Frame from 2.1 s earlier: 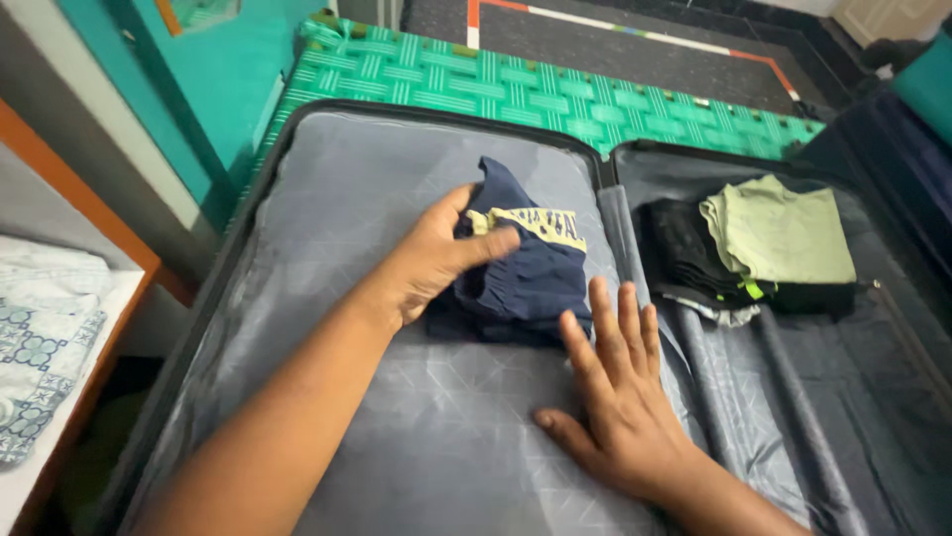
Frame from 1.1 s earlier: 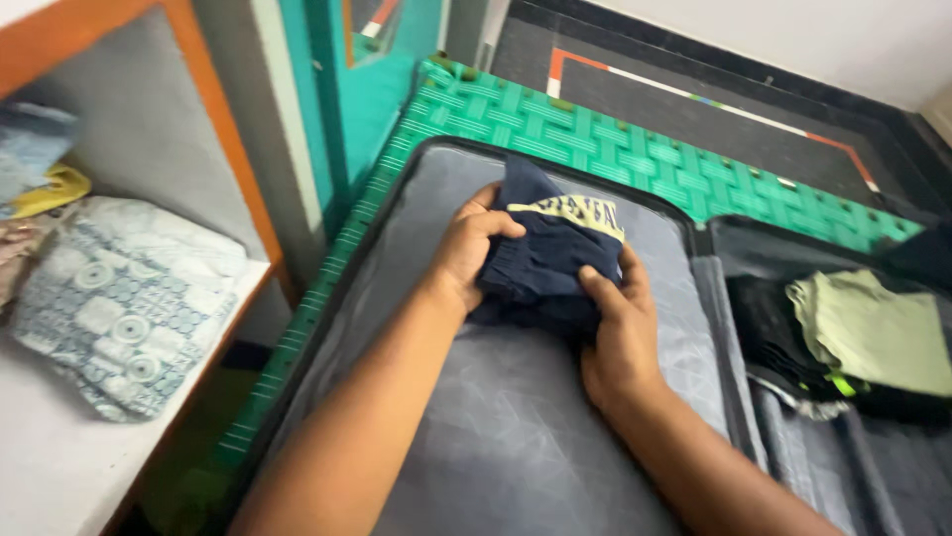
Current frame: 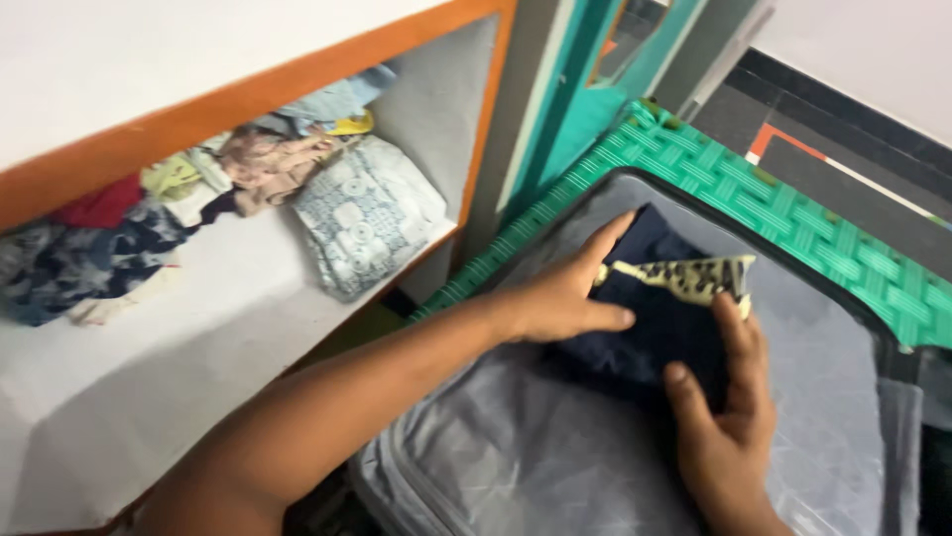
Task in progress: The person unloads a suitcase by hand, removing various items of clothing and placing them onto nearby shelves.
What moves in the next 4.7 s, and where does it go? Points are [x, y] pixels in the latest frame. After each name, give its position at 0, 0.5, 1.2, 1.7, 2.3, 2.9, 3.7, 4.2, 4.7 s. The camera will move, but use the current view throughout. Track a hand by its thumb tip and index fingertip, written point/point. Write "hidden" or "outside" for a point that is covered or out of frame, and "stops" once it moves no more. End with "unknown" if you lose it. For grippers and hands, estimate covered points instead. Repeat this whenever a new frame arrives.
navy garment with yellow print: [665, 310] [429, 239] [341, 195] [351, 181] [341, 180] hidden hidden hidden hidden
left hand: [627, 326]/[628, 212] [422, 239]/[410, 171] [342, 212]/[312, 158] [386, 225]/[368, 176] [468, 201]/[479, 148] outside outside outside outside
right hand: [673, 369]/[722, 302] [571, 419]/[602, 328] [541, 415]/[549, 356] [519, 432]/[511, 368] [599, 413]/[631, 324] outside outside outside outside

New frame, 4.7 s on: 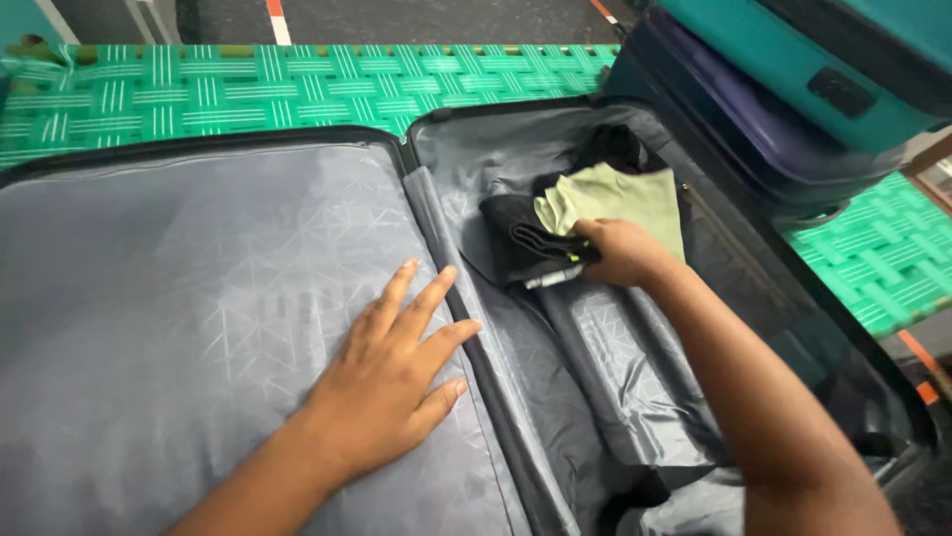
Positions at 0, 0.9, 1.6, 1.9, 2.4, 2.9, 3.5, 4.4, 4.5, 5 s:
light green garment: [617, 205] [650, 342] [662, 339] [656, 322] [651, 305] [655, 328] [530, 338] [422, 408] [414, 416] outside
black shorts with neon stripes: [528, 238] [600, 332] stops
white garment with blue circle print: [550, 278] [591, 403] stops
left hand: [460, 390]/[473, 324] [456, 386]/[466, 324] [463, 390]/[474, 324] [464, 386]/[475, 314] [472, 386]/[476, 299] [474, 433]/[426, 242] [420, 356]/[445, 283] [351, 346]/[389, 286] [296, 343]/[353, 285] outside/[121, 420]
right hand: [588, 268]/[575, 234] [627, 315]/[635, 283] [648, 374]/[611, 284] [634, 335]/[636, 299] [687, 253]/[662, 262] [783, 240]/[724, 205] [609, 234]/[543, 234] [464, 362]/[460, 315] [462, 348]/[456, 311] [246, 477]/[236, 424]

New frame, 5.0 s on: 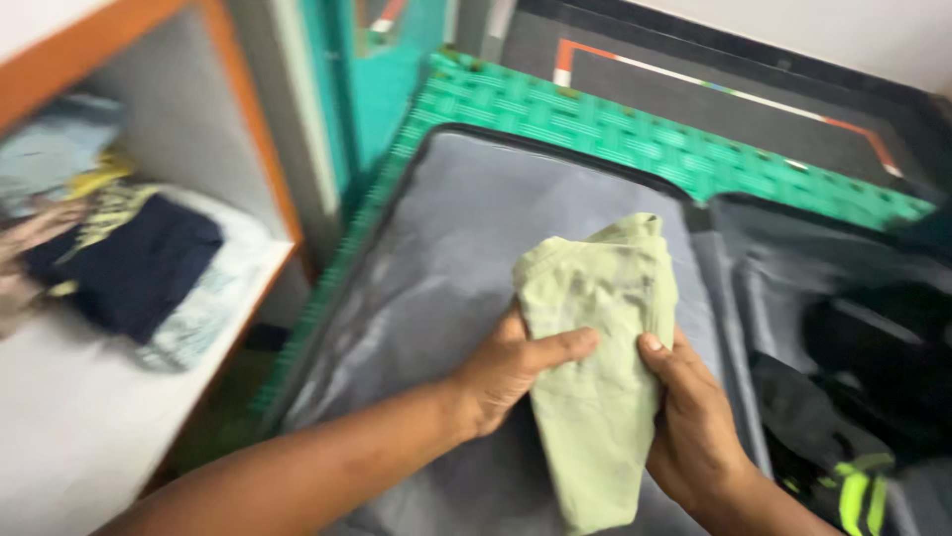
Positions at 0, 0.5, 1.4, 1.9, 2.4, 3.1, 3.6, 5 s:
light green garment: [598, 365] [295, 312] [116, 254] [50, 296] [70, 290] hidden hidden hidden
left hand: [591, 338]/[580, 275] [326, 276]/[338, 236] [134, 256]/[94, 227] [209, 264]/[151, 221] [240, 253]/[190, 195] [661, 378]/[713, 330] [805, 434]/[851, 368] [783, 406]/[848, 324]
right hand: [649, 339]/[618, 314] [398, 293]/[389, 262] [245, 397]/[237, 333] [252, 410]/[223, 349] [346, 433]/[310, 396] [729, 438]/[710, 419] [907, 354]/[908, 336] [859, 399]/[876, 353]

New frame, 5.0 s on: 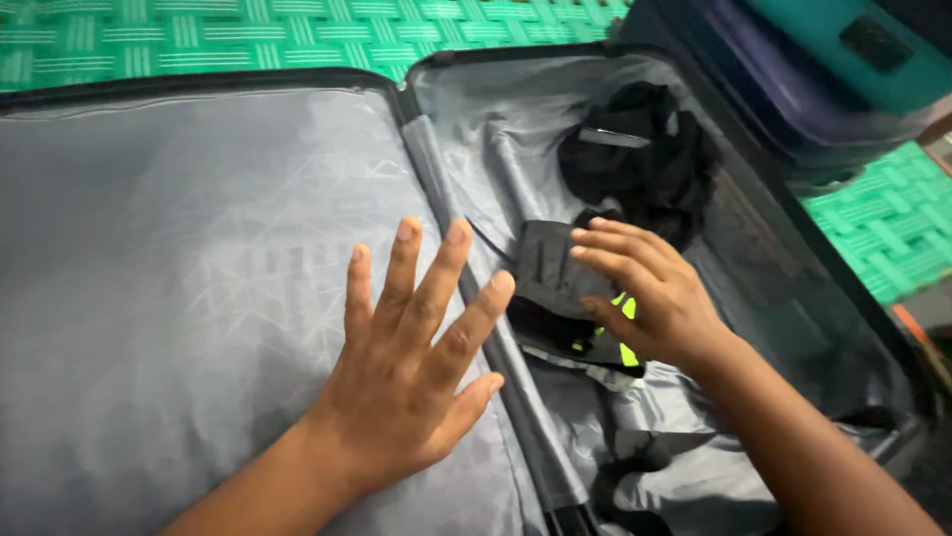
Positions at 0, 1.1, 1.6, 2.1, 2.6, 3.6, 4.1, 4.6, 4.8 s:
black shorts with neon stripes: [568, 290] [570, 282] [566, 278] [567, 268] [615, 233] [449, 366] [482, 378] stops
left hand: [496, 387]/[502, 283] [487, 379]/[478, 259] [490, 377]/[480, 257] [485, 378]/[475, 258] [487, 380]/[472, 261] [369, 326]/[361, 193] [390, 307]/[380, 215] [398, 308]/[403, 242] [403, 311]/[402, 241]
right hand: [582, 304]/[574, 256] [574, 360]/[540, 284] [591, 304]/[562, 251] [575, 330]/[544, 268] [622, 246]/[636, 199] [552, 337]/[553, 237] [551, 376]/[563, 246] [543, 386]/[526, 297] [537, 385]/[517, 306]

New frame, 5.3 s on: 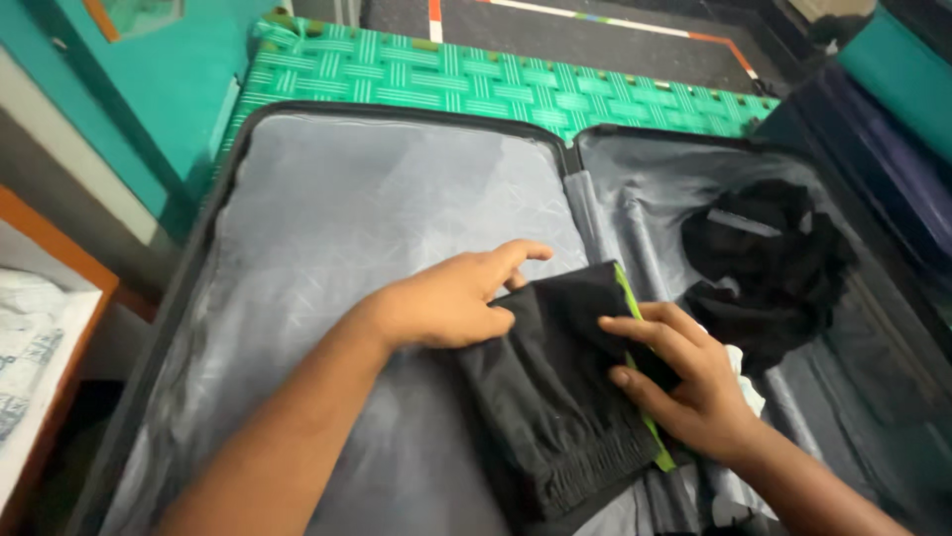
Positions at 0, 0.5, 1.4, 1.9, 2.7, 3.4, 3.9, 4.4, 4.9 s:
black shorts with neon stripes: [562, 395] [437, 366] [444, 298] [396, 366] [296, 332] [275, 332] [238, 406] [142, 408] outside
left hand: [501, 321]/[541, 253] [362, 278]/[420, 225] [349, 281]/[390, 257] [267, 374]/[292, 328] [82, 362]/[126, 306] [175, 414]/[115, 304] outside outside outside
right hand: [616, 376]/[608, 322] [449, 296]/[447, 270] [498, 260]/[487, 246] [448, 352]/[450, 298] [324, 325]/[320, 290] [269, 328]/[266, 299] [214, 444]/[234, 348] outside/[160, 388] [209, 517]/[168, 384]

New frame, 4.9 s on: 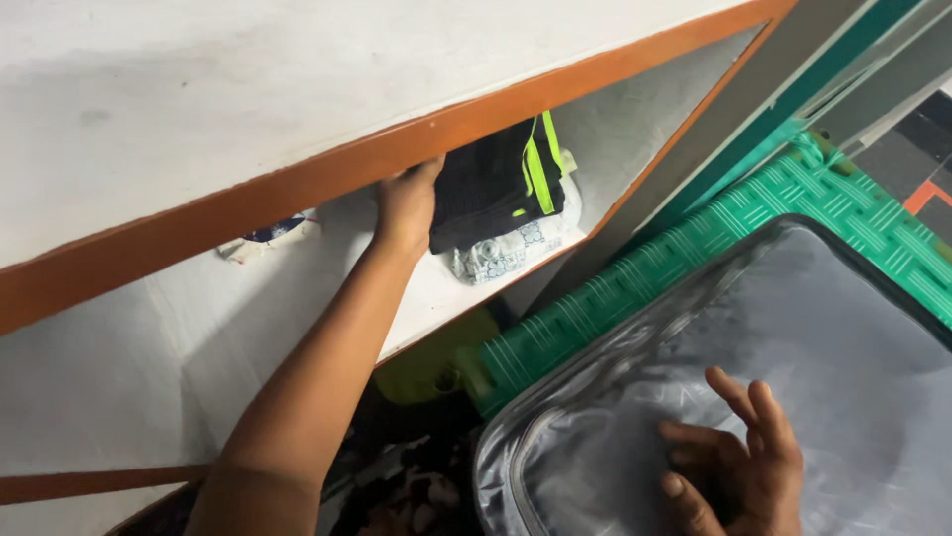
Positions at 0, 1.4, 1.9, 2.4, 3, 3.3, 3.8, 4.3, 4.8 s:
black shorts with neon stripes: [494, 182] [473, 169] [467, 161] [499, 151] [499, 151] hidden hidden hidden hidden
left hand: [443, 147]/[425, 126] [572, 204]/[567, 134] [585, 189]/[563, 155] [616, 208]/[637, 149] outside outside outside outside outside
right hand: [670, 473]/[767, 386] [643, 455]/[672, 376] [652, 471]/[661, 411] [687, 478]/[703, 416] outside outside outside outside outside

